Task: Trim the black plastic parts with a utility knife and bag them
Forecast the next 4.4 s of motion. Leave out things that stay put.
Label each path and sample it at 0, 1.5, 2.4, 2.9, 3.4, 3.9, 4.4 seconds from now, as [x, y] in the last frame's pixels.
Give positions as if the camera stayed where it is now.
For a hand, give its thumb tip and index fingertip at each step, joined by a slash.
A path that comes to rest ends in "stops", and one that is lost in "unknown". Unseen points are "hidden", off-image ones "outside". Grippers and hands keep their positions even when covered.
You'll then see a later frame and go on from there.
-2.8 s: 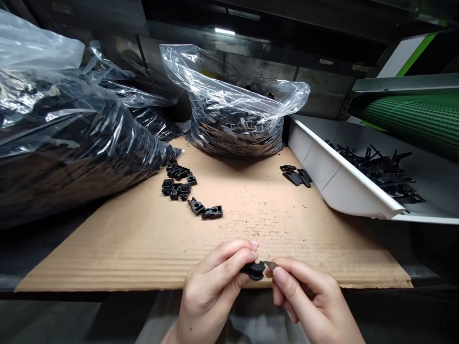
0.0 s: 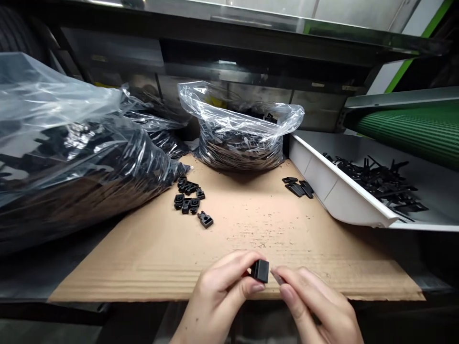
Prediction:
metal utility knife: [278, 278] [262, 310] [271, 262] [270, 262] [267, 278] [281, 270] [274, 278]
black plastic hook clip: [260, 270] [259, 261] [255, 260] [253, 261] [253, 272] [256, 274] [259, 279]
left hand: [259, 279]/[270, 274] [256, 270]/[264, 258] [255, 268]/[261, 256] [255, 272]/[263, 257] [254, 278]/[266, 274] [248, 277]/[266, 267] [249, 278]/[268, 270]
right hand: [283, 291]/[269, 276] [277, 294]/[280, 327] [281, 276]/[272, 264] [279, 277]/[268, 265] [269, 280]/[271, 313] [282, 278]/[277, 306] [277, 283]/[290, 320]

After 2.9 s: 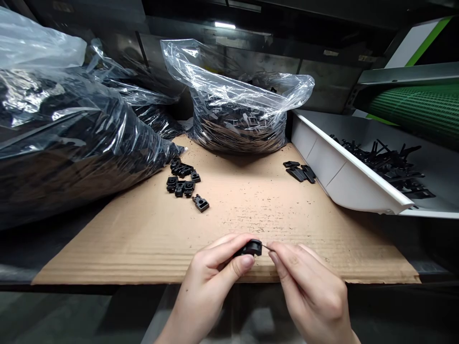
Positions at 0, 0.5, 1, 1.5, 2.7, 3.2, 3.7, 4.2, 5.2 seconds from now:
metal utility knife: [268, 248] [265, 264] [280, 257] [272, 264] [276, 259] [285, 257] [294, 255] [278, 256] [278, 257]
black plastic hook clip: [250, 248] [250, 259] [252, 261] [255, 266] [251, 248] hidden hidden hidden hidden
black plastic hook clip: [201, 203] [201, 203] [201, 203] [201, 203] [201, 203] [201, 203] [236, 234] [263, 248] [265, 254]
left hand: [252, 258]/[260, 243] [250, 264]/[263, 261] [244, 262]/[263, 254] [245, 264]/[266, 257] [245, 261]/[249, 241] unknown
right hand: [277, 263]/[266, 251] [267, 267]/[268, 299] [280, 265]/[274, 292] [275, 269]/[288, 305] [281, 276]/[271, 260] unknown

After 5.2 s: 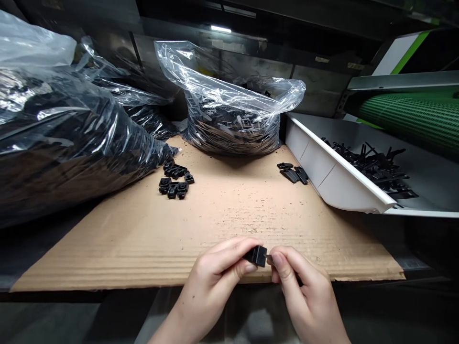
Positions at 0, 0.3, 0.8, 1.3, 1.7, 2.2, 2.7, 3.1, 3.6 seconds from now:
metal utility knife: [269, 257] [268, 255] [269, 278] [269, 257] [264, 250] [261, 253] [264, 307] [268, 262] [268, 278]
black plastic hook clip: [257, 255] [257, 255] [255, 249] [245, 247] [246, 248] [246, 252] [252, 262] [255, 265] [256, 269]
left hand: [249, 262]/[266, 248] [251, 260]/[268, 248] [251, 255]/[264, 239] [246, 254]/[251, 239] [248, 251]/[258, 247] [249, 255]/[261, 251] [246, 263]/[263, 258] [238, 269]/[260, 257] [243, 267]/[262, 257]
right hand: [277, 256]/[270, 276] [276, 258]/[269, 276] [274, 272]/[273, 300] [278, 266]/[265, 254] [274, 263]/[266, 252] [269, 262]/[259, 264] [262, 298]/[263, 330] [275, 270]/[271, 294] [269, 286]/[270, 316]

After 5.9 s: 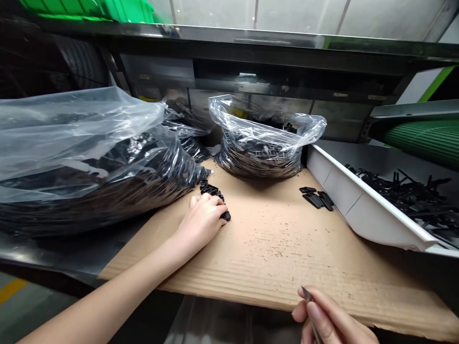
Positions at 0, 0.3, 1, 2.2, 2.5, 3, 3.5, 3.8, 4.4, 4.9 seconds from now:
metal utility knife: hidden [317, 283] [294, 282] [289, 275] [309, 281] [313, 289] [313, 283] [301, 278] [301, 274] [295, 274]
black plastic hook clip: hidden [282, 262] [286, 267] [283, 268] [285, 263] [295, 271] [290, 261] stops
left hand: [227, 218]/[232, 218] [271, 252]/[282, 247] [282, 260]/[282, 264] [281, 261]/[281, 266] [282, 258]/[283, 262] [299, 273]/[292, 256] [288, 270]/[294, 269] [286, 271]/[292, 289] stops

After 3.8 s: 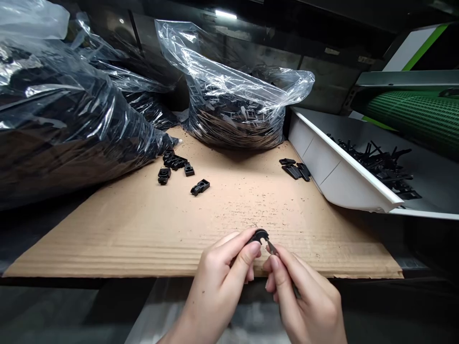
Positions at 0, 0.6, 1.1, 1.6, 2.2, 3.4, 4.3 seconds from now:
metal utility knife: [273, 249] [273, 245] [267, 245] [281, 238] [285, 237] [263, 266] [277, 266]
black plastic hook clip: [258, 237] [258, 237] [256, 237] [256, 241] [258, 240] [251, 255] [261, 269]
left hand: [258, 244]/[263, 261] [259, 247]/[265, 261] [259, 247]/[264, 263] [263, 251]/[269, 242] [261, 246]/[264, 232] [249, 253]/[260, 251] [258, 271]/[272, 273]
right hand: [276, 266]/[268, 245] [275, 257]/[261, 264] [268, 259]/[256, 268] [282, 248]/[270, 243] [271, 252]/[268, 222] [260, 268]/[259, 294] [275, 266]/[275, 291]

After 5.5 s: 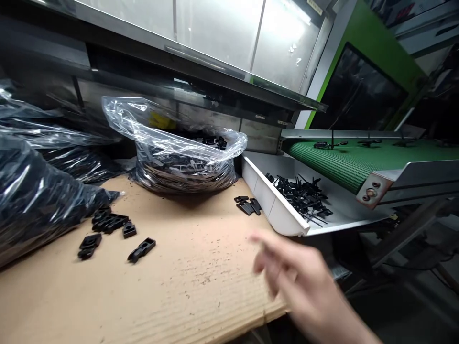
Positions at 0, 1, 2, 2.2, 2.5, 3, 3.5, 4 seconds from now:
metal utility knife: hidden [243, 208] [415, 301] hidden hidden [253, 320] [206, 324] [224, 316]
black branched plastic sprue: [331, 144] [203, 236] [373, 275] hidden hidden hidden hidden hidden
black plastic hook clip: hidden [208, 249] hidden hidden hidden [166, 276] stops
flat black plastic lever: hidden [198, 223] [212, 256] stops
right hand: [263, 245]/[245, 228] [234, 209]/[234, 224] [378, 277]/[367, 277] unknown

